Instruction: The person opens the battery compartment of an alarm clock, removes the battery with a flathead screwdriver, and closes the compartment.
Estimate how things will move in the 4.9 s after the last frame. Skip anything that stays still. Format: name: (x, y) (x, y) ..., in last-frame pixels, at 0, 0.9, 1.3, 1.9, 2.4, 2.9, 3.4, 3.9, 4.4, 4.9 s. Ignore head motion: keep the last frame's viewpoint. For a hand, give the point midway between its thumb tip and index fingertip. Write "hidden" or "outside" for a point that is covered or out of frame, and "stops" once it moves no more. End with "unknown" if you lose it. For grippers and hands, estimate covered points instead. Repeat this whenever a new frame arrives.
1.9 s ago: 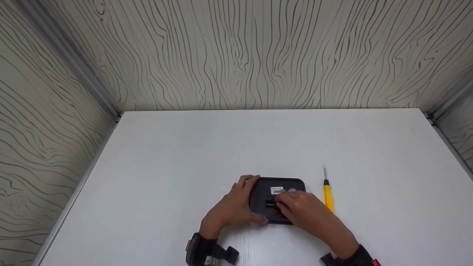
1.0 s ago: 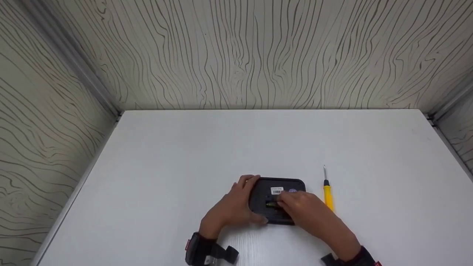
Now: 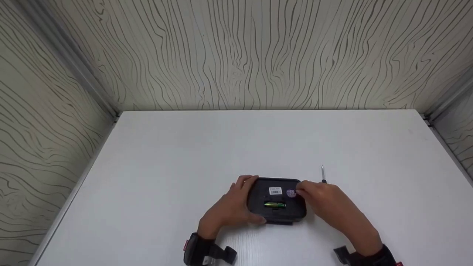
black plastic battery cover: hidden (342, 173) (362, 172) (366, 180) (366, 190) stops
right hand: (304, 199) (351, 184) (372, 183) (377, 188) (373, 200) (373, 200) (368, 187) (370, 187) (371, 191) (345, 197)

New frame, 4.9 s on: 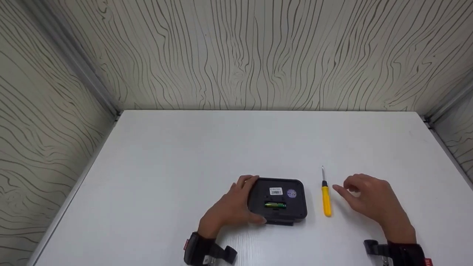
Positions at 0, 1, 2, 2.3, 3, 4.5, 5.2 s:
yellow-handled flathead screwdriver: (325, 191) (325, 191) (329, 180) (331, 173) (333, 175) (312, 192) (303, 197)
right hand: (345, 198) (330, 212) (343, 198) (346, 193) (350, 193) (320, 200) (311, 205)

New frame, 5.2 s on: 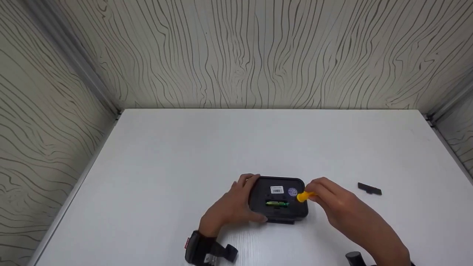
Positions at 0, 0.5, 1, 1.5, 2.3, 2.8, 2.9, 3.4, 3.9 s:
yellow-handled flathead screwdriver: (304, 196) (301, 196) (295, 197) (294, 196) (317, 196) (317, 201) (317, 202) (318, 201) (322, 197)
right hand: (312, 204) (312, 205) (305, 203) (306, 202) (333, 203) (332, 209) (332, 210) (335, 211) (338, 212)

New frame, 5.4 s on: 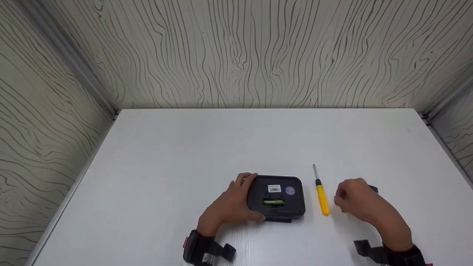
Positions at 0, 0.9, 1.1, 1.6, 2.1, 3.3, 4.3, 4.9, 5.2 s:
green AA battery: (273, 202) (273, 202) (273, 202) (273, 202) hidden hidden hidden (257, 195) (249, 190)
left hand: (267, 201) (269, 201) (274, 202) (286, 215) (289, 219) (283, 209) (276, 204) (264, 204) (254, 198)
right hand: (341, 208) (327, 201) (325, 198) (325, 189) stops

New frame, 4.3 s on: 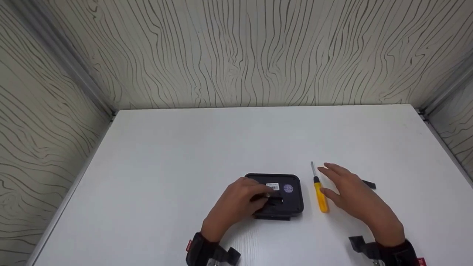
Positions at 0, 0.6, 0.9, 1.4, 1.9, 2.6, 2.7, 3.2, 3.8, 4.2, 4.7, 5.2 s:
green AA battery: hidden (256, 194) (248, 189) (236, 182) (219, 180) (201, 183) (200, 184) (194, 186) stops
left hand: (275, 202) (263, 202) (253, 197) (239, 191) (223, 189) (205, 190) (203, 191) (196, 193) (194, 195) (194, 194) (194, 191) (203, 187)

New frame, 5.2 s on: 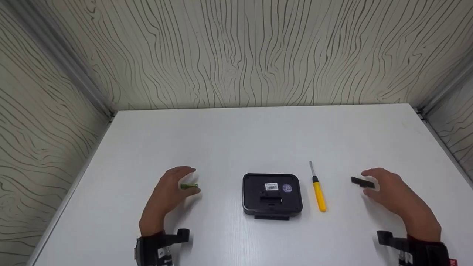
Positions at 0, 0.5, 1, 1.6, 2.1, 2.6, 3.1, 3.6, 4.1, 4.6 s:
black plastic battery cover: (363, 182) (362, 183) (362, 183) (362, 183) (362, 183) (362, 183) (357, 178) (345, 176) (321, 179) (301, 187)
left hand: (202, 187) (220, 184) (236, 186) (256, 195) (265, 199) stops
right hand: (368, 190) (369, 193) (368, 195) (369, 195) (369, 196) (369, 195) (363, 192) (353, 189) (331, 192) (311, 198)

